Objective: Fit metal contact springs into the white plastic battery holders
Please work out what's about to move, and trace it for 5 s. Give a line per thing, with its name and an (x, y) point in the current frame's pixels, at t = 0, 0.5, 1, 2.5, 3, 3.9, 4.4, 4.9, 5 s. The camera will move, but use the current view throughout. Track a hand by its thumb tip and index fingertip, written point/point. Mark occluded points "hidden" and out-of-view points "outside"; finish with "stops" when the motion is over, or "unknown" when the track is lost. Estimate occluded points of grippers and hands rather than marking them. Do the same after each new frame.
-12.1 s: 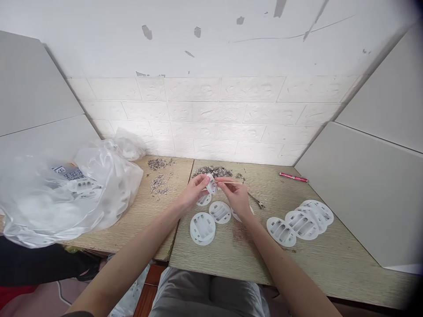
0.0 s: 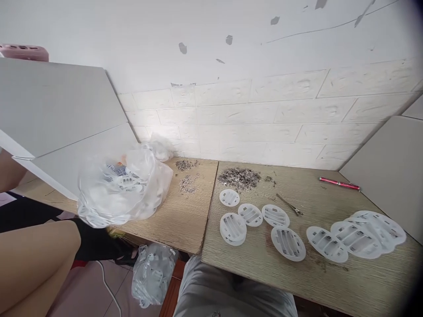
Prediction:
round white plastic battery holder: (276, 216) (276, 216) (276, 216) (247, 191) (250, 203) (253, 200) stops
round white plastic battery holder: (327, 244) (327, 244) (327, 244) (327, 244) (302, 228) (255, 186) (249, 185) (252, 188) (252, 188)
thin wooden stick: hidden hidden hidden hidden hidden (279, 180) (286, 187) (286, 180) (285, 180)

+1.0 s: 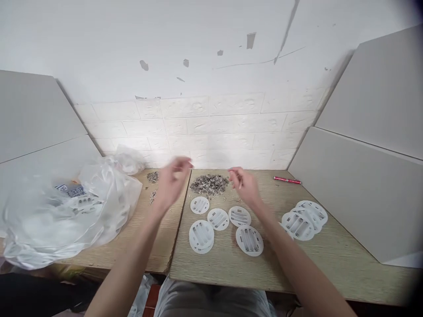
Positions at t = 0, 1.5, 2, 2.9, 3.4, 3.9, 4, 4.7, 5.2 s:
round white plastic battery holder: (239, 217) (214, 197) (218, 208) (218, 205) (218, 205) (218, 205) (218, 205) (218, 205) hidden
round white plastic battery holder: (282, 235) (282, 235) (261, 225) (221, 192) (215, 191) (219, 193) stops
left hand: (203, 173)/(205, 171) (213, 195)/(213, 190) (219, 197)/(220, 196) (222, 199)/(219, 179) (217, 193)/(212, 181) (226, 209)/(216, 178) (224, 209)/(215, 178) (222, 205)/(221, 186) (222, 205)/(222, 187)
right hand: (233, 173)/(230, 173) (273, 209)/(274, 206) (257, 208)/(261, 215) (236, 180)/(228, 188) (242, 178)/(238, 185) (237, 181)/(237, 183) (238, 181)/(237, 182) (230, 183)/(228, 187) (223, 189)/(222, 192)

